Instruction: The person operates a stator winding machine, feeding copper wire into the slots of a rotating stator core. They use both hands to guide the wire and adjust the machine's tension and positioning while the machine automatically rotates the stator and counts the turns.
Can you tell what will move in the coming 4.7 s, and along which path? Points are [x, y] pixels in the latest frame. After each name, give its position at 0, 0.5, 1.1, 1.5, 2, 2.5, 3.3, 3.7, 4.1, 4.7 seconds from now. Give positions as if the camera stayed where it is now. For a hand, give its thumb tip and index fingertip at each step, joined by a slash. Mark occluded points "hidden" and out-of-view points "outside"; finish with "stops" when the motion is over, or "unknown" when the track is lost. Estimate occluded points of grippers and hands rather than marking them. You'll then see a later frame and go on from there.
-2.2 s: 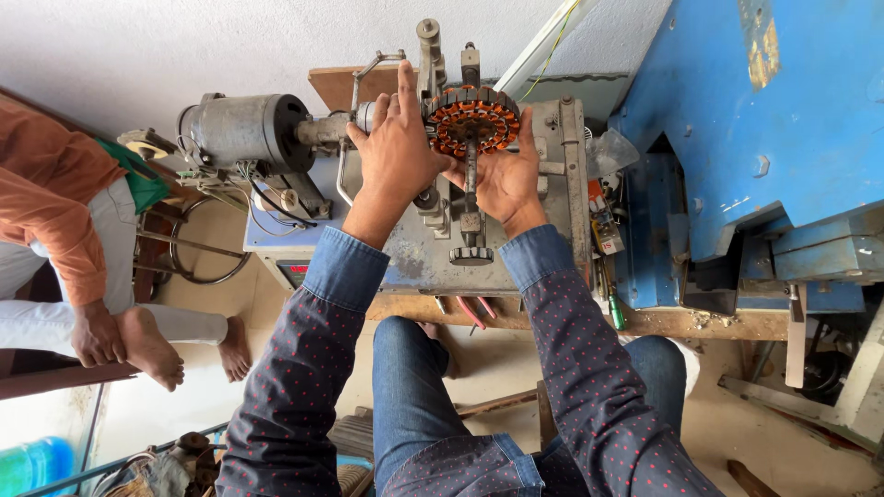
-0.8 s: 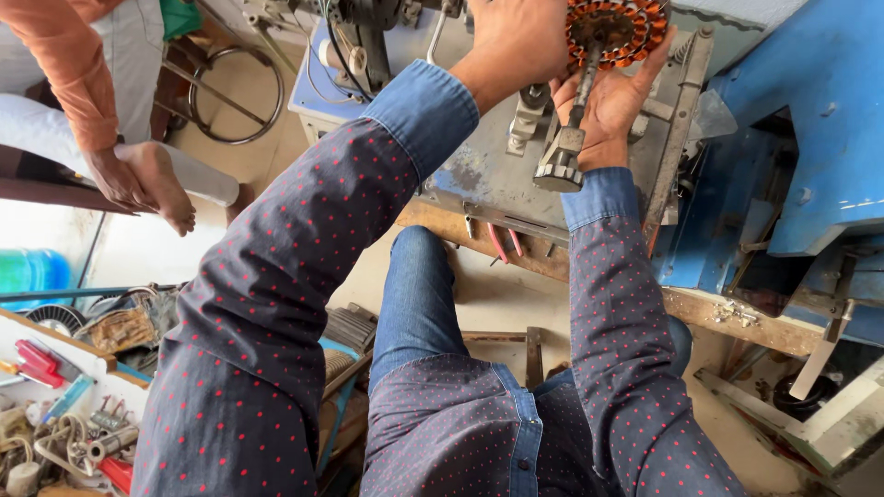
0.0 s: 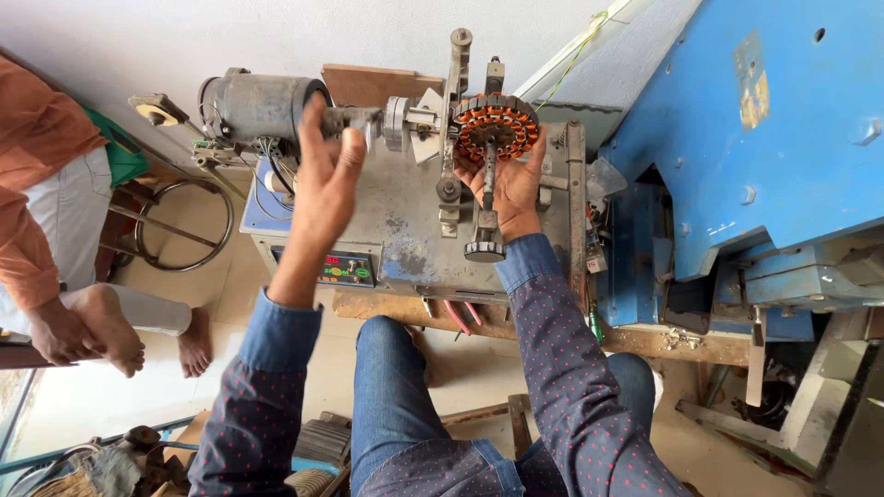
left hand: [352, 137]/[316, 106] [362, 166]/[351, 156] [336, 262]/[336, 249] [362, 307]/[334, 288] [390, 295]/[353, 270] [392, 294]/[354, 270] [449, 256]/[440, 268] stops
right hand: [549, 134]/[476, 122] [548, 136]/[478, 122] [546, 139]/[481, 124] [550, 140]/[500, 122] [550, 138]/[488, 124] [548, 136]/[480, 123] stops

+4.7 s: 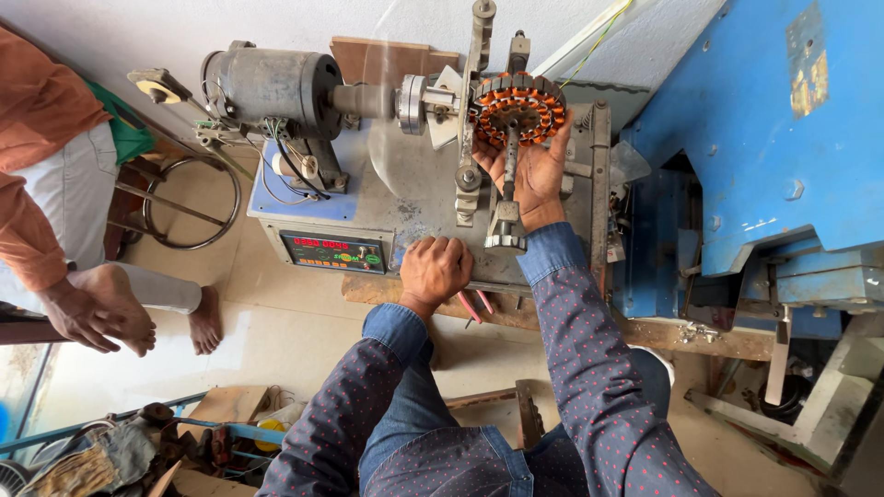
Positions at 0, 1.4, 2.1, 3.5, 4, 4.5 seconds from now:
right hand: [574, 121]/[499, 101] [574, 120]/[489, 106] [572, 117]/[488, 105] [571, 118]/[492, 105] [577, 121]/[523, 101] [574, 125]/[525, 96]

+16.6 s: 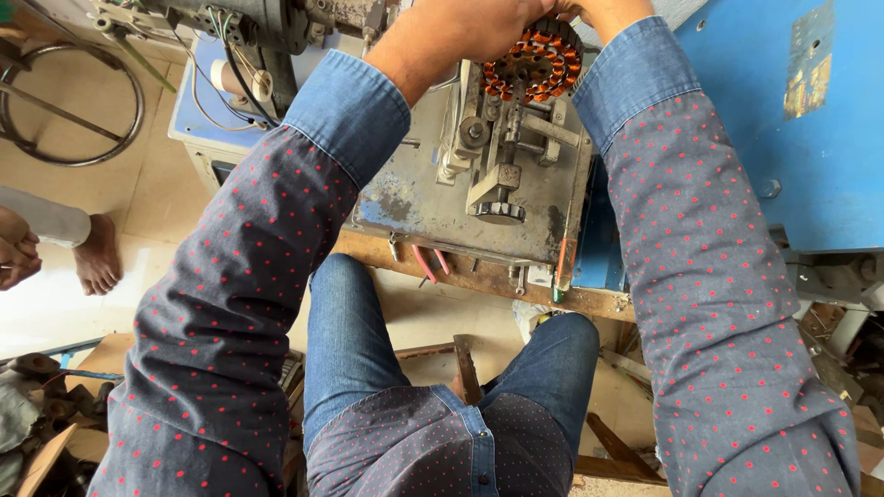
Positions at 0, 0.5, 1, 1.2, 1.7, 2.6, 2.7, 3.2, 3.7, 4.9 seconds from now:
long flat metal lever: [579, 186] [579, 186] [579, 186] [596, 187] [599, 188] [596, 178] [595, 179] [593, 177] [590, 176] [590, 165]

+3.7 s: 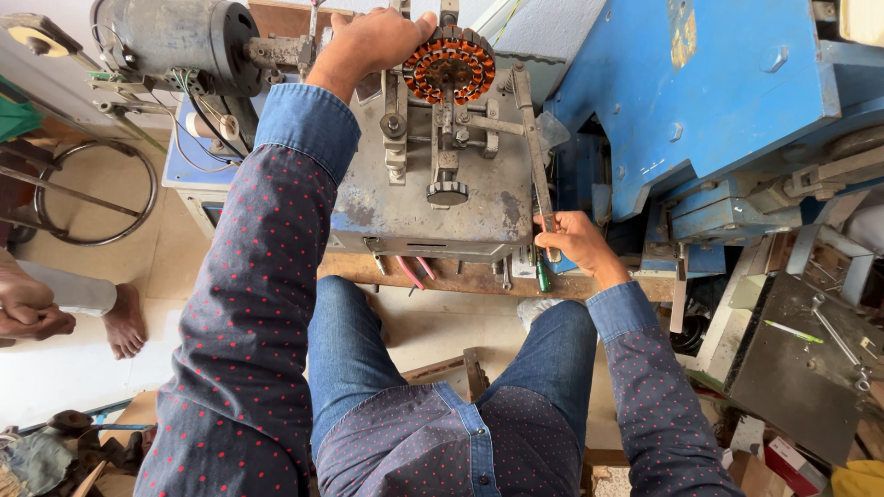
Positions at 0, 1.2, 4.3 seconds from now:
long flat metal lever: [536, 162] [523, 147] [523, 147]
left hand: [428, 16]/[400, 35] [430, 1]/[414, 16] outside/[325, 9]
right hand: [537, 239]/[534, 223] [518, 173]/[529, 148] [494, 78]/[418, 67]

